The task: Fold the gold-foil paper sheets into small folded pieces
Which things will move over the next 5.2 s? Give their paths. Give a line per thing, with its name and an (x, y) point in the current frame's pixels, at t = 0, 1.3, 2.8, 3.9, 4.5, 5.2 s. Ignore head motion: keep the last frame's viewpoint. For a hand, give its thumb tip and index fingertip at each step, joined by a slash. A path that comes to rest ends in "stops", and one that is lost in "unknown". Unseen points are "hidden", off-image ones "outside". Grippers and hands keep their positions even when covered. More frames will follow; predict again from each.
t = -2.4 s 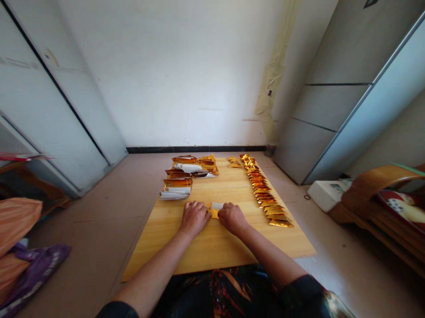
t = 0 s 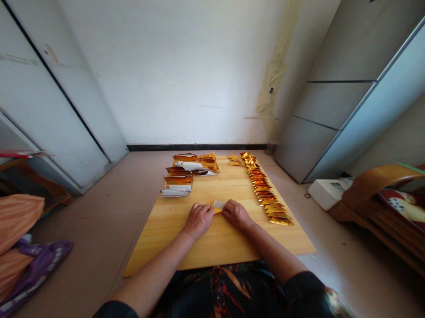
right hand: (224, 210)/(223, 213) (222, 209)/(224, 210) (221, 212)/(222, 208) (223, 213)/(223, 215) (223, 220)/(219, 219) (219, 218)/(218, 217)

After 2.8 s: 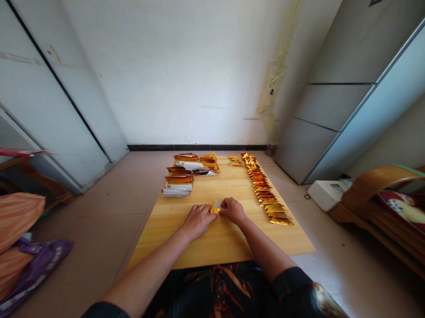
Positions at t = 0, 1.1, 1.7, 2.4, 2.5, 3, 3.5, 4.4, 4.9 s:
left hand: (212, 218)/(217, 217) (211, 212)/(215, 210) (211, 211)/(215, 211) (212, 213)/(213, 212) (212, 213)/(214, 212) (211, 211)/(216, 205) (209, 211)/(216, 207) (207, 210)/(216, 208) (212, 214)/(213, 213)
right hand: (222, 211)/(222, 208) (223, 213)/(224, 214) (224, 219)/(220, 218) (220, 217)/(218, 216) (220, 217)/(218, 216) (216, 208)/(215, 210) (213, 207)/(212, 206) (217, 217)/(212, 217) (225, 222)/(220, 214)

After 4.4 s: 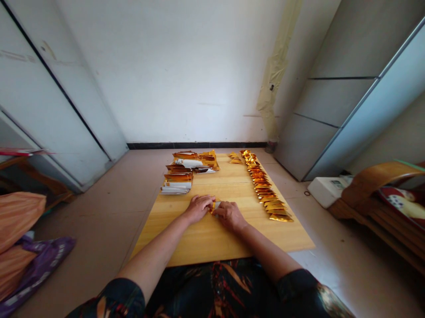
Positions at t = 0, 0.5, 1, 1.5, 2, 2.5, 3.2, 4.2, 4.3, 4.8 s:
left hand: (207, 208)/(216, 205) (212, 211)/(212, 210) stops
right hand: (217, 214)/(212, 214) (224, 220)/(220, 211) (220, 216)/(218, 208) (217, 212)/(214, 214) (218, 210)/(217, 212) (217, 209)/(218, 209) (216, 213)/(214, 213) (219, 209)/(217, 211) (219, 209)/(217, 210) (220, 209)/(221, 206)

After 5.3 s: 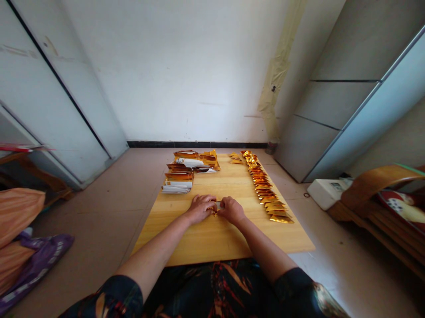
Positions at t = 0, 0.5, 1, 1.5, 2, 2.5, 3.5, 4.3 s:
gold-foil paper sheet with white backing: (217, 208) (217, 208) (216, 207) (216, 202) (216, 201) (216, 200) (215, 198) (217, 197)
left hand: (212, 211)/(216, 211) (214, 211)/(217, 210) (212, 210)/(214, 208) (210, 209)/(214, 208) (212, 206)/(213, 206) (211, 203)/(214, 202) (207, 201)/(212, 202) (211, 194)/(208, 196)
right hand: (216, 210)/(222, 207) (217, 213)/(219, 210) (217, 214)/(218, 217) (220, 208)/(220, 209) (222, 205)/(223, 207) (219, 206)/(220, 206) (222, 201)/(222, 203) (225, 196)/(226, 197)

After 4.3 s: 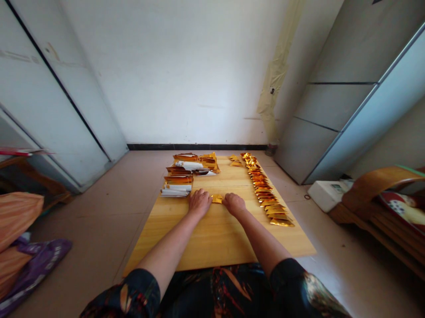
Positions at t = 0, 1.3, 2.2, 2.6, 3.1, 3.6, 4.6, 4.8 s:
left hand: (211, 197)/(208, 199) (209, 207)/(209, 207) (209, 203)/(208, 209) (210, 200)/(209, 205) (210, 200)/(208, 203) (210, 201)/(207, 204) (208, 205)/(214, 207) (211, 206)/(214, 206)

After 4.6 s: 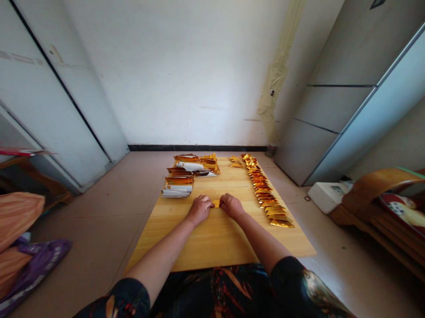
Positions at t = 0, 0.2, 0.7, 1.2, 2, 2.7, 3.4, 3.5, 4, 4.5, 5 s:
right hand: (222, 203)/(221, 204) (223, 203)/(221, 204) (223, 203)/(221, 204) (218, 205)/(220, 204) (221, 207)/(220, 208) (223, 209)/(221, 208) (221, 211)/(214, 208) (221, 211)/(215, 208) (228, 211)/(223, 209) (227, 207)/(225, 210) (211, 204)/(213, 203)

